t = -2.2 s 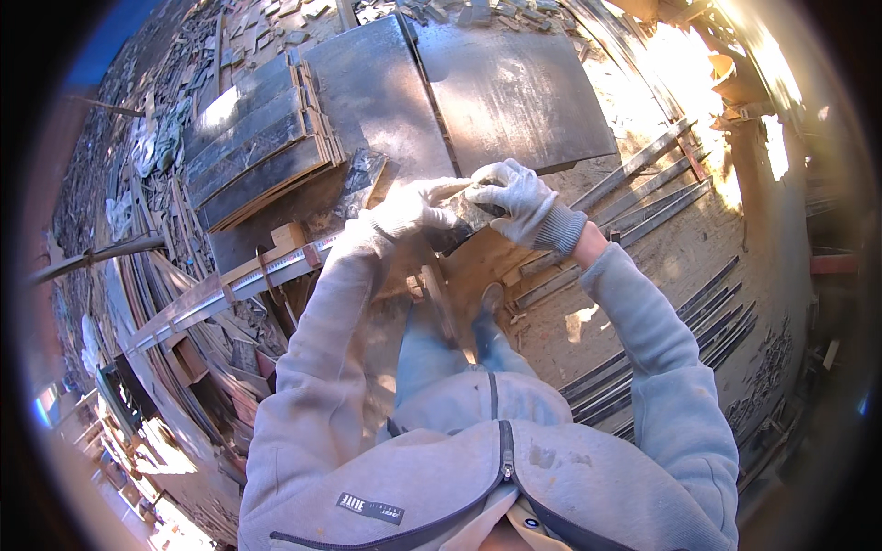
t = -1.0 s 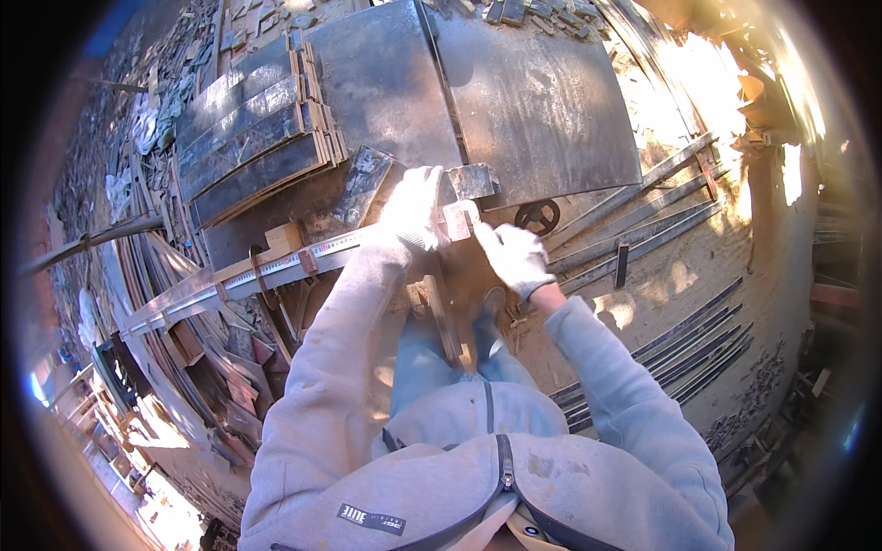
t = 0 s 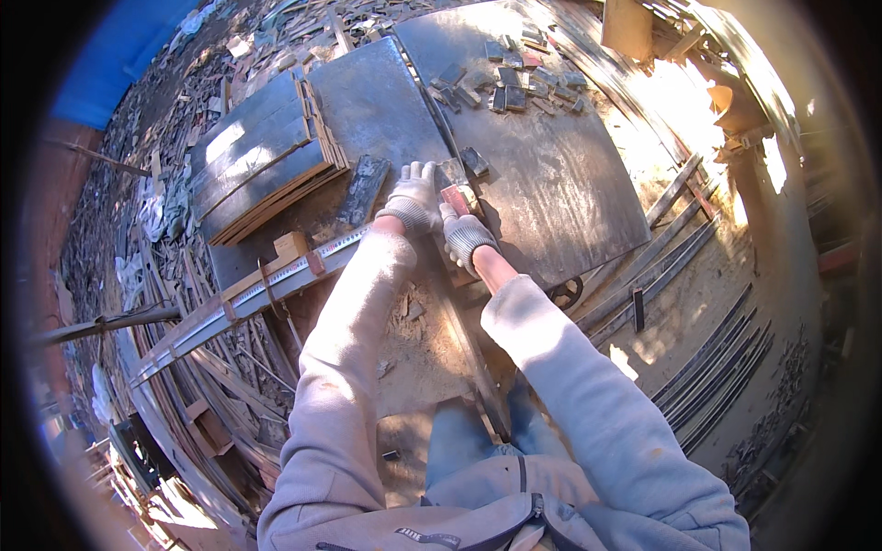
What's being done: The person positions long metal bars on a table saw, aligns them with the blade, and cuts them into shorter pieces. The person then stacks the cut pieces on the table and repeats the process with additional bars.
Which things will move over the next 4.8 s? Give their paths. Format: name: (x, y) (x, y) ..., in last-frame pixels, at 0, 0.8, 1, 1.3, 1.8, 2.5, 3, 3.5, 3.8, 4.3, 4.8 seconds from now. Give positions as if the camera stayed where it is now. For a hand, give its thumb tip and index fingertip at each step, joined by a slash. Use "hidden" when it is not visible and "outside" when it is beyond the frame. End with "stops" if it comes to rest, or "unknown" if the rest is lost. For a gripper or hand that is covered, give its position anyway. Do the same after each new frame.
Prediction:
short worn dark board: (441, 174) (476, 288) (558, 284) (634, 392) (654, 475) hidden hidden hidden hidden hidden hidden
short mottled dark board: (364, 190) (388, 281) (421, 256) (623, 392) hidden hidden hidden hidden hidden hidden hidden
short smooth black board: (638, 309) (638, 309) (638, 309) (638, 309) (638, 309) (638, 309) (645, 319) (691, 352) (610, 313) (467, 263) (453, 254)
sliding saw table with ruler fence: (331, 207) (307, 312) (448, 260) (448, 260) (448, 260) (448, 260) (448, 260) (448, 260) (448, 260) (448, 260) (306, 279)
left hand: (444, 213)/(429, 164) (423, 299)/(380, 286) (472, 276)/(418, 254) (588, 363)/(614, 368) (615, 457)/(603, 436) (693, 478)/(688, 479) (708, 440)/(712, 430) (713, 370)/(706, 361) (612, 318)/(600, 303) (463, 342)/(408, 252) (450, 308)/(414, 236)
right hand: (445, 204)/(444, 242) (483, 336)/(498, 316) (558, 281)/(583, 269) (661, 463)/(674, 394) (652, 487)/(642, 477) (709, 377)/(719, 370) (656, 337)/(656, 338) (728, 354)/(717, 333) (711, 280)/(703, 262) (507, 232)/(515, 228) (582, 278)/(581, 276)

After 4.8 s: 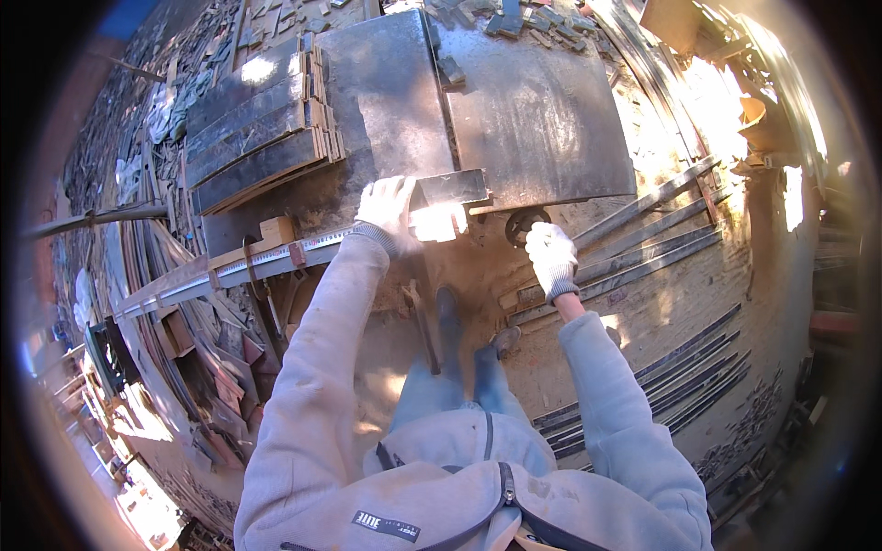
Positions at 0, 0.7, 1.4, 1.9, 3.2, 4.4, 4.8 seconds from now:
short smooth black board: (438, 191) (417, 138) (434, 196) (575, 445) hidden hidden hidden
long dusty dark plank: (634, 209) (634, 209) (634, 209) (634, 209) (564, 254) (633, 321) (606, 388)
sliding saw table with ruler fence: (324, 200) (324, 155) (343, 172) stops
left hand: (425, 235)/(408, 177) (413, 192)/(401, 131) (417, 201)/(413, 203) (561, 433)/(574, 420) (489, 304)/(480, 306) (543, 394)/(537, 384) (534, 467)/(505, 452)
right hand: (533, 234)/(534, 232) (557, 383)/(563, 379) (541, 387)/(561, 369) (572, 454)/(570, 452) (561, 428)/(569, 418) (605, 378)/(595, 370) (618, 343)/(602, 338)

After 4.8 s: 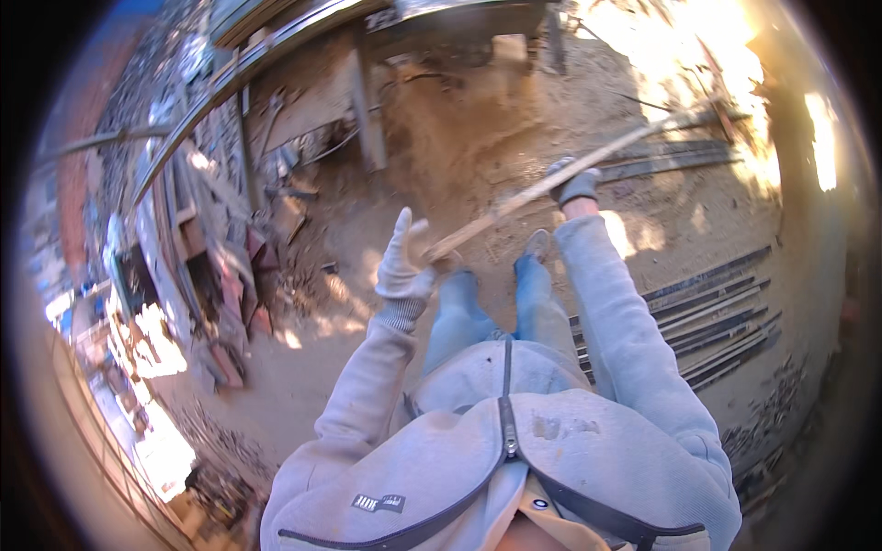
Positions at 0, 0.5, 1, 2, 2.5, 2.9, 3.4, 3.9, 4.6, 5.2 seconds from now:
long dusty dark plank: (565, 176) (525, 152) (434, 158) (482, 110) (429, 125) (405, 156) (487, 201) (556, 216) (556, 229) (332, 308)
left hand: (448, 260)/(398, 213) (288, 275)/(267, 240) (213, 264)/(205, 249) (165, 225)/(168, 212) (127, 178)/(138, 195) (128, 216)/(136, 216) (244, 244)/(263, 260) (400, 252)/(409, 270) (434, 342)/(447, 347) (382, 440)/(397, 433)
right hand: (592, 158)/(568, 148) (516, 143)/(499, 136) (478, 177)/(488, 123) (497, 94)/(486, 65) (463, 109)/(453, 84) (450, 155)/(445, 144) (540, 177)/(509, 178) (542, 240)/(541, 246) (597, 197)/(571, 231) (331, 409)/(338, 400)

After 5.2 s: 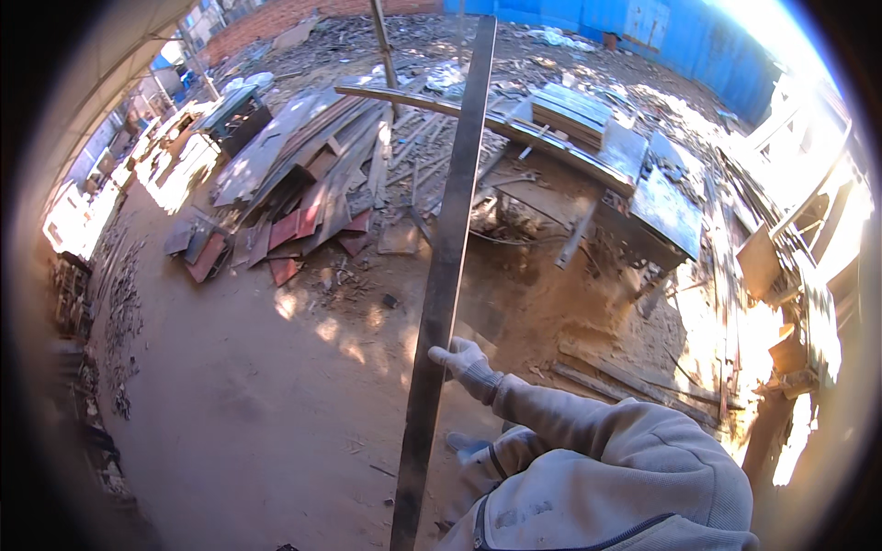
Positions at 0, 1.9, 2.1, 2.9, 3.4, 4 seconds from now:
long black plank: (651, 388) (651, 388) (651, 388) (651, 388) (635, 373) (640, 385)
left hand: (358, 438)/(369, 447) (331, 343)/(330, 346) (373, 316)/(374, 319) (552, 361)/(546, 348) (572, 344)/(569, 347) (558, 367)/(557, 372)
right hand: (431, 351)/(432, 354) (475, 466)/(478, 471) (482, 459)/(478, 462) (576, 481)/(575, 486) (600, 486)/(603, 487) (603, 479)/(608, 480)

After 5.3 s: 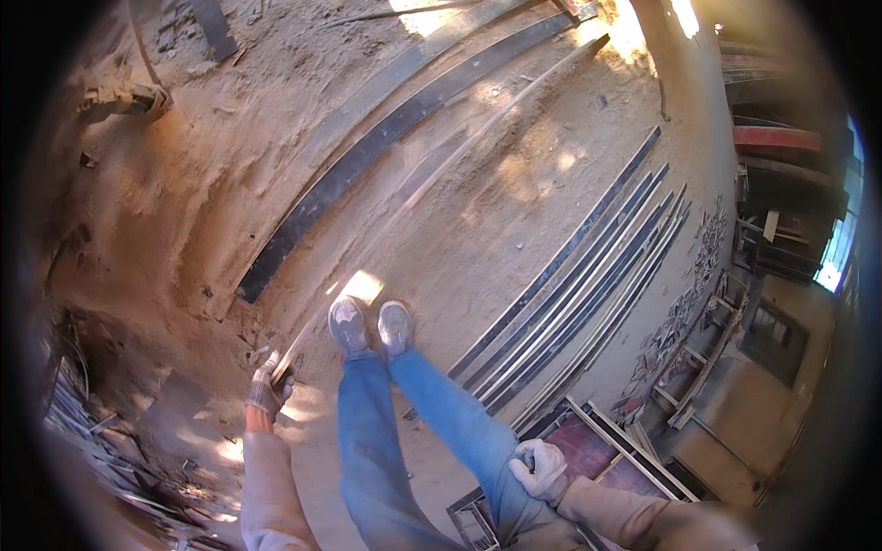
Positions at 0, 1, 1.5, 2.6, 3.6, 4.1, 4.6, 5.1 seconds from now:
long black plank: (420, 190) (366, 418) (303, 506) (153, 322) hidden hidden hidden hidden
left hand: (274, 355)/(279, 360) outside unknown
right hand: (510, 463)/(520, 451) (496, 264)/(504, 183) (442, 442)/(420, 504) unknown

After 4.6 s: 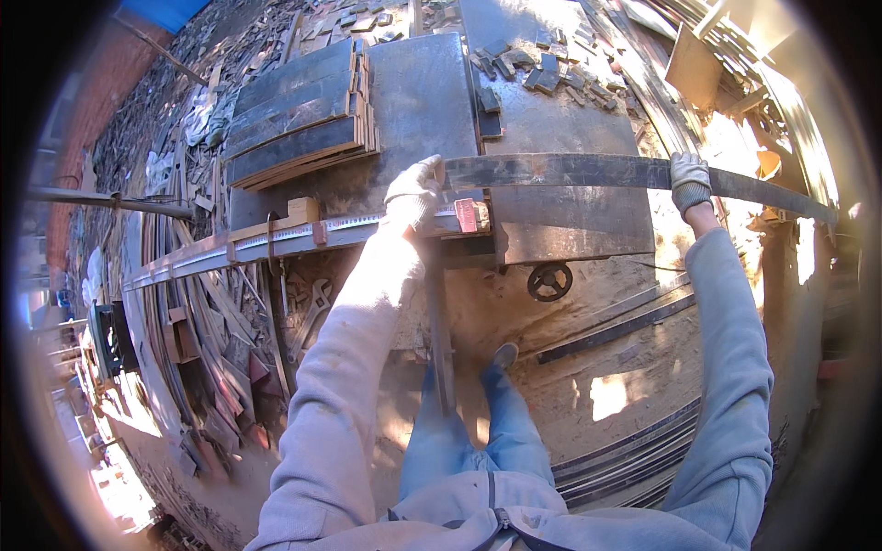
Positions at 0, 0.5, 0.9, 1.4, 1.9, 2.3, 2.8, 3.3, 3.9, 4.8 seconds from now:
long black plank: (620, 172) (610, 181) (603, 184) (597, 175) (595, 167) (594, 161) (591, 154) (628, 173) (669, 307) (535, 210)
sliding saw table with ruler fence: (351, 186) (357, 190) (359, 190) (355, 179) (355, 172) (355, 167) (354, 163) (356, 146) (354, 203) (354, 203)
small dark offcut: hidden hidden hidden hidden hidden hidden hidden (464, 144) (464, 194) hidden
left hand: (436, 180)/(432, 155) (455, 251)/(446, 171) (453, 227)/(458, 176) (453, 219)/(455, 166) (457, 205)/(457, 155) (455, 200)/(456, 148) (456, 196)/(455, 142) (453, 185)/(455, 132) (468, 214)/(457, 187) (445, 229)/(430, 187)
right hand: (679, 170)/(678, 159) (671, 177)/(669, 168) (668, 182)/(666, 174) (664, 175)/(662, 168) (664, 181)/(659, 163) (663, 169)/(658, 158) (664, 163)/(657, 152) (676, 178)/(675, 168) (703, 320)/(705, 302) (581, 213)/(575, 190)

